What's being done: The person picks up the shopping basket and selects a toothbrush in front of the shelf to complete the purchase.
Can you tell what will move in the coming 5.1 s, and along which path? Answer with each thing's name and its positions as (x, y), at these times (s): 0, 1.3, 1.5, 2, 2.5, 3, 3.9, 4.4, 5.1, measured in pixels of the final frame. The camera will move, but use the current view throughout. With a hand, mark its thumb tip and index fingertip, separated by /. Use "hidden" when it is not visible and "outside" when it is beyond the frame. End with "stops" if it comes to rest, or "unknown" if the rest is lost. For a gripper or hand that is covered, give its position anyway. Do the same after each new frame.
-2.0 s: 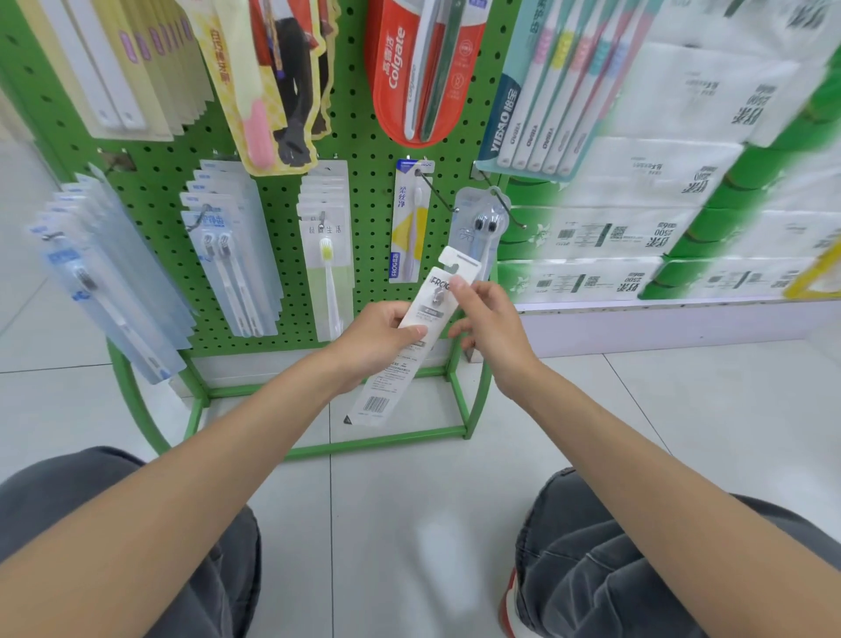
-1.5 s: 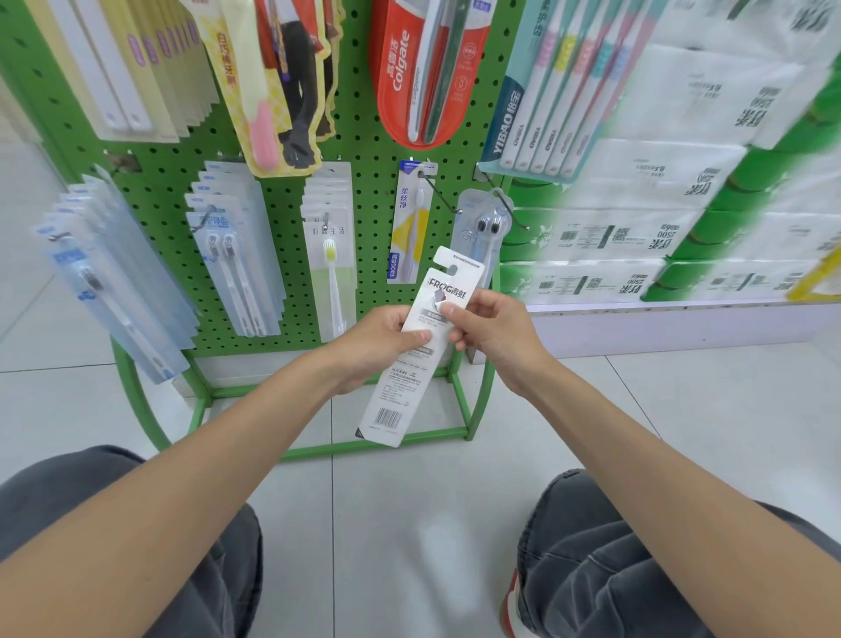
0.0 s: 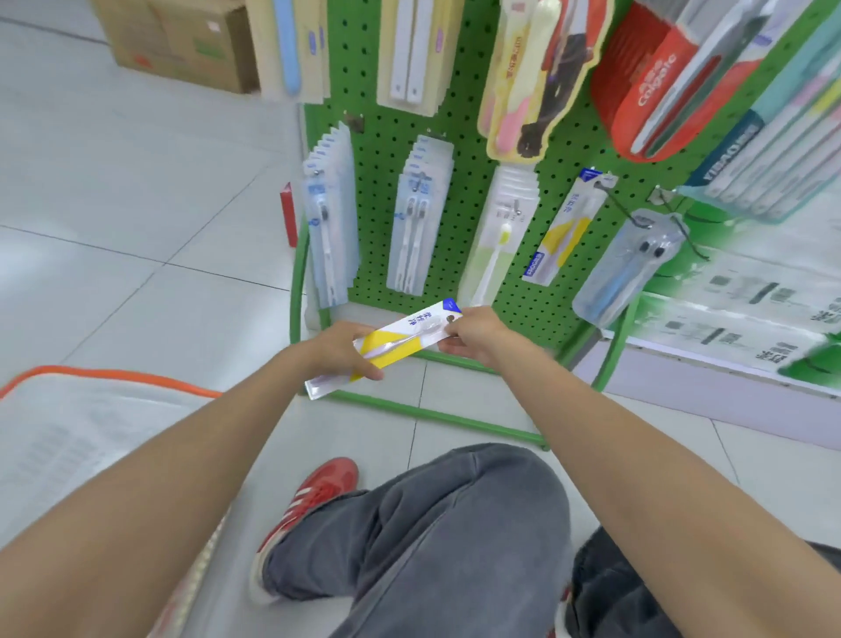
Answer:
white and yellow FROG toothbrush pack: (384, 347) (112, 549) hidden hidden hidden hidden hidden hidden hidden
white and yellow FROG toothbrush pack: (568, 228) (568, 228) (568, 228) (568, 228) (570, 226) (558, 229) (543, 312) (552, 345) (555, 311)
left hand: (382, 380)/(390, 341) (162, 436)/(164, 442) (255, 358)/(257, 363) (511, 307)/(513, 315) (535, 286)/(543, 290) (539, 278)/(544, 283) (544, 285)/(545, 292) (562, 316)/(565, 328) (558, 266)/(553, 272)
right hand: (451, 336)/(441, 326) (214, 390)/(198, 391) (290, 333)/(275, 337) (527, 303)/(509, 306) (582, 247)/(587, 228) (579, 227)/(580, 226) (561, 288)/(556, 285) (589, 280)/(571, 294) (556, 324)/(545, 328)

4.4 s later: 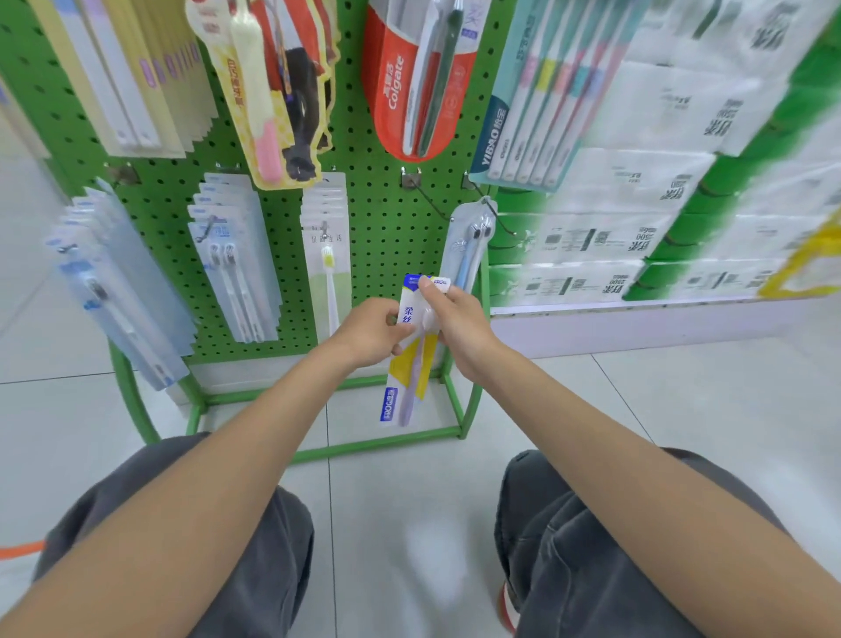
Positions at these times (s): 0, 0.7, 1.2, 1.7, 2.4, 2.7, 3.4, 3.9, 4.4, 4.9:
white and yellow FROG toothbrush pack: (413, 351) (405, 318) (399, 311) (393, 308) (413, 345) (415, 347) (419, 344) (406, 323) (404, 263) (410, 246)
left hand: (409, 323)/(415, 333) (387, 276)/(387, 282) (378, 272)/(378, 275) (398, 296)/(400, 285) (410, 316)/(428, 324) (410, 317)/(430, 326) (420, 351)/(439, 311) (397, 309)/(398, 317) (399, 270)/(391, 235) (417, 269)/(399, 235)
right hand: (419, 282)/(411, 298) (401, 334)/(395, 340) (402, 407)/(376, 378) (390, 406)/(403, 355) (451, 292)/(446, 306) (462, 278)/(450, 299) (434, 296)/(429, 295) (419, 294)/(412, 302) (421, 245)/(406, 243) (427, 240)/(413, 237)

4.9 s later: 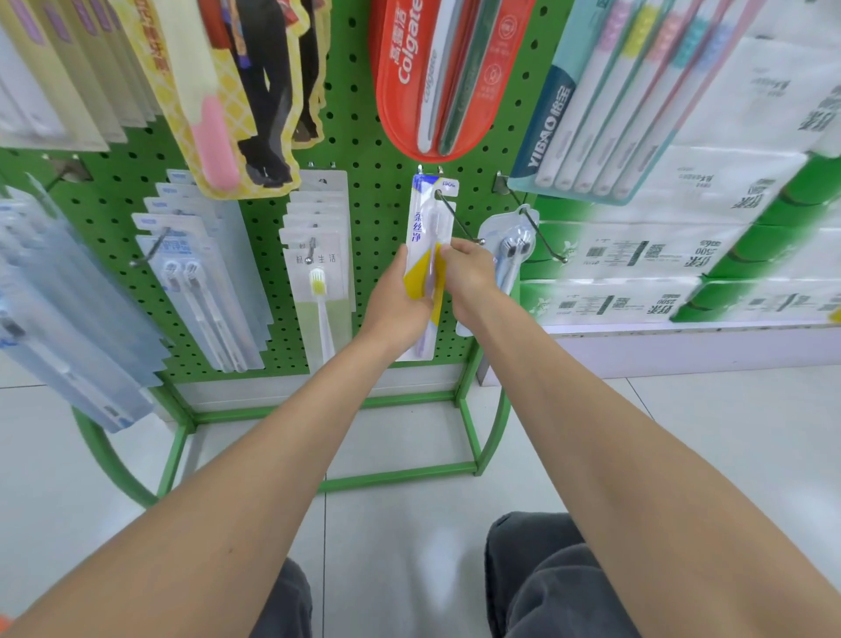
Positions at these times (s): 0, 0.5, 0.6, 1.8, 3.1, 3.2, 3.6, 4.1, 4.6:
white and yellow FROG toothbrush pack: (426, 266) (426, 240) (424, 242) (430, 249) stops
light blue twin toothbrush pack: (501, 263) (501, 263) (501, 263) (491, 280) (483, 405) (478, 402) (476, 403) (469, 411) (463, 391)
left hand: (433, 293)/(413, 247) (416, 314)/(398, 254) (420, 315)/(408, 261) (422, 326)/(429, 308) (472, 394)/(493, 380) (467, 389)/(488, 378) (451, 377)/(470, 368) (443, 381)/(464, 375) (436, 364)/(455, 355)
right hand: (447, 256)/(429, 251) (417, 276)/(431, 271) (417, 290)/(429, 284) (465, 257)/(515, 244) (518, 312)/(524, 335) (517, 309)/(521, 333) (504, 327)/(496, 336) (463, 405)/(458, 389) (445, 473)/(429, 435)

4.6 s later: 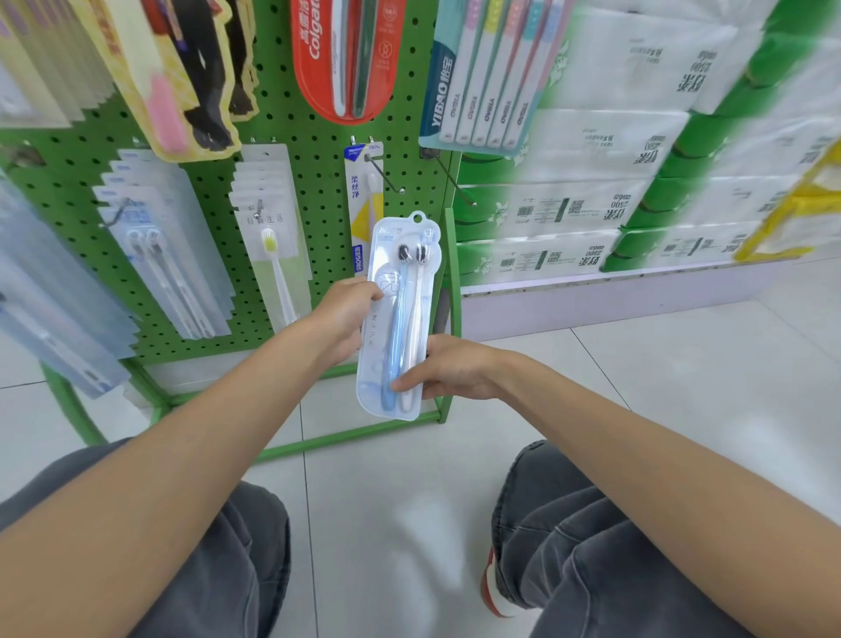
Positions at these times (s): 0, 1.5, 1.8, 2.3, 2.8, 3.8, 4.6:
light blue twin toothbrush pack: (398, 317) (404, 320) (409, 340) (411, 341) (441, 328) (440, 313) (454, 295)
left hand: (379, 303)/(394, 295) (398, 295)/(417, 297) (410, 288)/(437, 307) (414, 298)/(433, 317) (427, 347)/(443, 292) (429, 294)/(426, 287) (440, 269)/(442, 255)
right hand: (393, 390)/(379, 365) (394, 387)/(388, 371) (437, 295)/(430, 305) (464, 289)/(456, 298) (428, 288)/(418, 295) (457, 268)/(454, 272) (470, 240)/(478, 245)

